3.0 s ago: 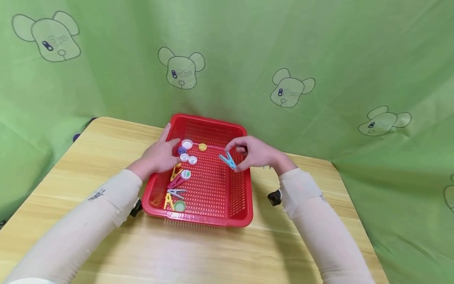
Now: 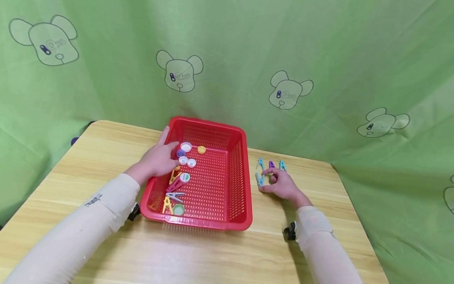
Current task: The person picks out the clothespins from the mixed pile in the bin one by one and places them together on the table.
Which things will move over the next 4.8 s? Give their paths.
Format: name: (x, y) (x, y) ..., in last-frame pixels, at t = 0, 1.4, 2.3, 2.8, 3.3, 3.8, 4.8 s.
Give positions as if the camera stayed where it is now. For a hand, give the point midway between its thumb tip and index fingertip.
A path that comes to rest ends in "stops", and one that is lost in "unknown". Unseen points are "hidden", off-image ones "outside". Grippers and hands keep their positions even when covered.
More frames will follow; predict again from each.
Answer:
right hand: (271, 181) (267, 180) (275, 187) (272, 188) (271, 187) (270, 187) (272, 161)

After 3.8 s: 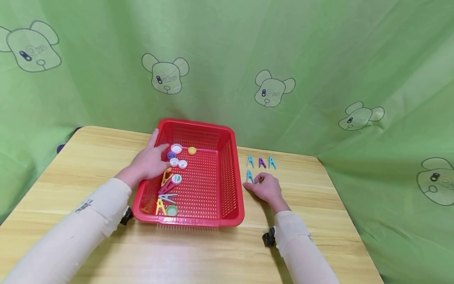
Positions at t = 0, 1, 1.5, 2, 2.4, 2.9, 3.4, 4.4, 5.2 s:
right hand: (260, 183) (261, 157) (244, 143) (222, 136) (204, 140) (191, 150) (185, 165) (185, 182) (184, 184)

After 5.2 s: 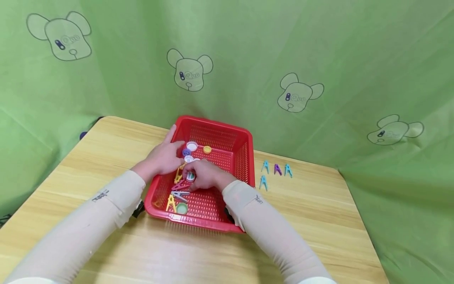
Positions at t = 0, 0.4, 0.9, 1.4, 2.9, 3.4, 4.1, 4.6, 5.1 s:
red clothespin: (181, 185) (180, 187) (180, 186) (183, 185) (208, 146) (223, 138) (258, 138) (272, 146) (280, 157)
right hand: (197, 184) (198, 185) (198, 185) (199, 182) (225, 150) (242, 144) (271, 146) (285, 154) (293, 165)

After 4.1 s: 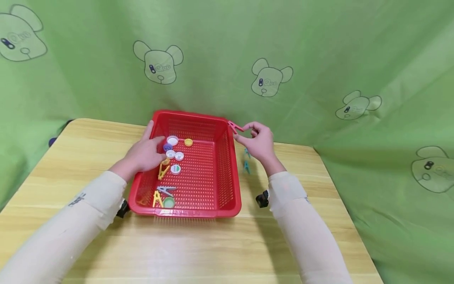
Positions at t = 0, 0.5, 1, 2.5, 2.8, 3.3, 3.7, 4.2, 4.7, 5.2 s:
red clothespin: (235, 127) (249, 133) (258, 143) (261, 165) (261, 167) stops
right hand: (249, 133) (263, 139) (271, 149) (273, 170) (273, 172) (272, 175) (272, 175) (273, 160) (265, 136) (248, 122)

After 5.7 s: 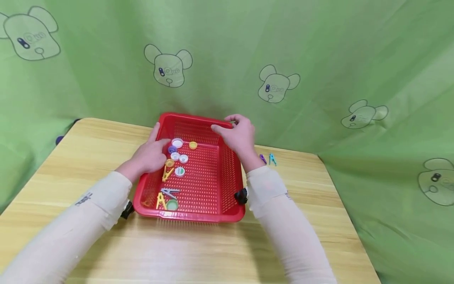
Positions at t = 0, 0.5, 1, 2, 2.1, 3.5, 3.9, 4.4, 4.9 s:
right hand: (231, 124) (212, 133) (194, 142) (179, 168) (179, 169) (176, 176) (176, 177) (180, 171) (179, 169)

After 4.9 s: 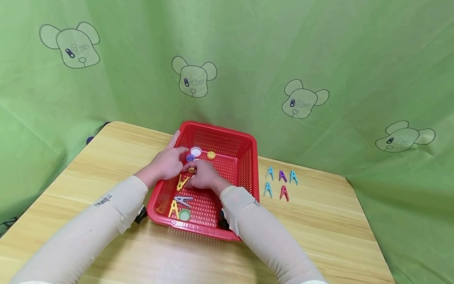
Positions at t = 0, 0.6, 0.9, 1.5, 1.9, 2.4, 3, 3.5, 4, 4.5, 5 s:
yellow clothespin: (182, 182) (182, 183) (183, 182) (187, 182) (188, 180) (192, 170) (207, 159) (222, 153) (240, 152) (255, 157) (265, 160)
right hand: (196, 178) (191, 184) (191, 183) (197, 183) (199, 181) (203, 172) (216, 161) (232, 155) (250, 154) (264, 159) (273, 162)

